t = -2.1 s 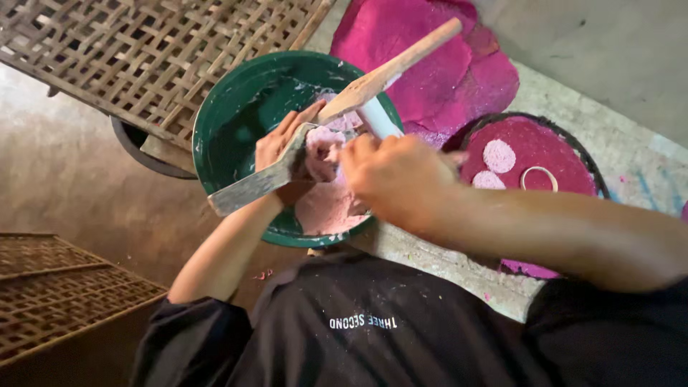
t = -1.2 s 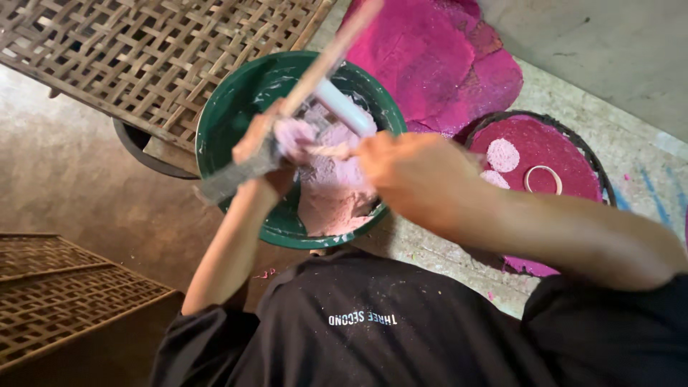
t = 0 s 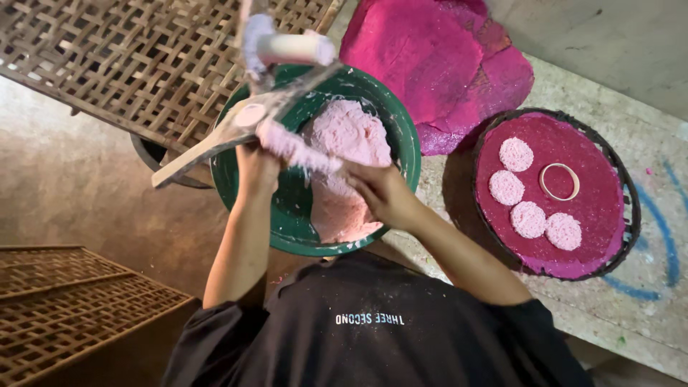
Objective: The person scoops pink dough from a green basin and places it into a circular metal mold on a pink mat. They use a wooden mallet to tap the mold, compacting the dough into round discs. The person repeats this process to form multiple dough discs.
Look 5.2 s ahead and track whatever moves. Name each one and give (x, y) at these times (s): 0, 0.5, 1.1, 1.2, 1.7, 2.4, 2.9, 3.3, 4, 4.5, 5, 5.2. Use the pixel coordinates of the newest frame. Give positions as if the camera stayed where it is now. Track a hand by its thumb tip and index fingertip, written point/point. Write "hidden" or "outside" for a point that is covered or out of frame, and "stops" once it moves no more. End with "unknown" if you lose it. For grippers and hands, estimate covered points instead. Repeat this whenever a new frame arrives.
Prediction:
wooden dough press with brass nozzle: (256, 110) (427, 197) (585, 272) (597, 267) outside (607, 240) (599, 189) (580, 190) (578, 187) (580, 176) outside outside
wooden dough scoop stick: (317, 161) (367, 163) stops
circular ring mold: (559, 182) (559, 182) (559, 182) (559, 182) (561, 194) (547, 203) stops
left hand: (274, 133)/(270, 108) (408, 232)/(423, 213) (574, 294)/(567, 277) (590, 296)/(591, 282) (541, 203)/(557, 195) (562, 147)/(599, 146) (539, 125)/(556, 124) (523, 133)/(543, 122) (534, 122)/(541, 123) (537, 110)/(548, 112) (554, 223)/(550, 175) (546, 229)/(552, 177)
right hand: (358, 185)/(345, 167) (532, 166)/(491, 111) (639, 302)/outside (649, 302)/outside outside/(661, 269) (665, 267)/(591, 280) (653, 208)/(614, 249) (626, 203)/(609, 245) (614, 202)/(604, 240) (616, 193)/(603, 226) outside/(661, 243) outside/(676, 252)

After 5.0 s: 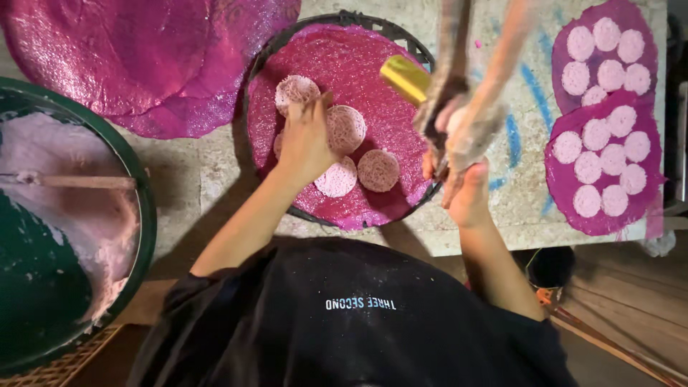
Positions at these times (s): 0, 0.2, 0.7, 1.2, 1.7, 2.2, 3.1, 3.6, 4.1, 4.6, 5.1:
wooden dough press with brass nozzle: (457, 108) (489, 124) (526, 141) (466, 132) (408, 107) (418, 104) (426, 95) (446, 83) (511, 114) (498, 149) outside
circular ring mold: (342, 130) (343, 129) (397, 111) (402, 127) (402, 127) (402, 127) (402, 127) (402, 127) (396, 122) (377, 77) (349, 66)
left hand: (352, 149)/(327, 92) (351, 155)/(332, 92) (397, 138)/(398, 85) (404, 77)/(416, 47) (317, 25)/(344, 46) (348, 34)/(361, 51) (354, 17)/(370, 34) (373, 69)/(376, 77) (405, 147)/(398, 82) (433, 158)/(459, 68) outside/(402, 376)
right hand: (488, 174)/(435, 157) (511, 185)/(458, 154) (541, 206)/(486, 165) (512, 168)/(455, 181) (444, 117)/(444, 155) (458, 116)/(457, 142) (462, 106)/(458, 124) (482, 110)/(468, 136) (520, 160)/(475, 170) (500, 204)/(480, 203) outside/(465, 350)

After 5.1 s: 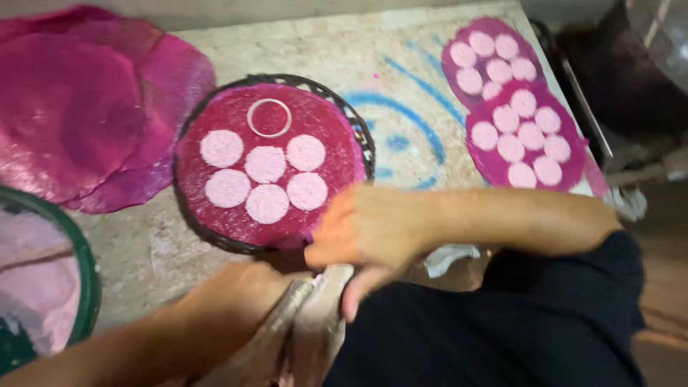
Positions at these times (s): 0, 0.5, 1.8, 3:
wooden dough press with brass nozzle: (306, 333) outside outside outside
wooden dough scoop stick: (34, 259) (34, 259) (84, 275) outside
left hand: (305, 323)/(310, 314) outside/(59, 375) outside (17, 347)/outside
right hand: (355, 325)/(341, 265) (227, 347)/(224, 307) (115, 253)/(79, 272) outside

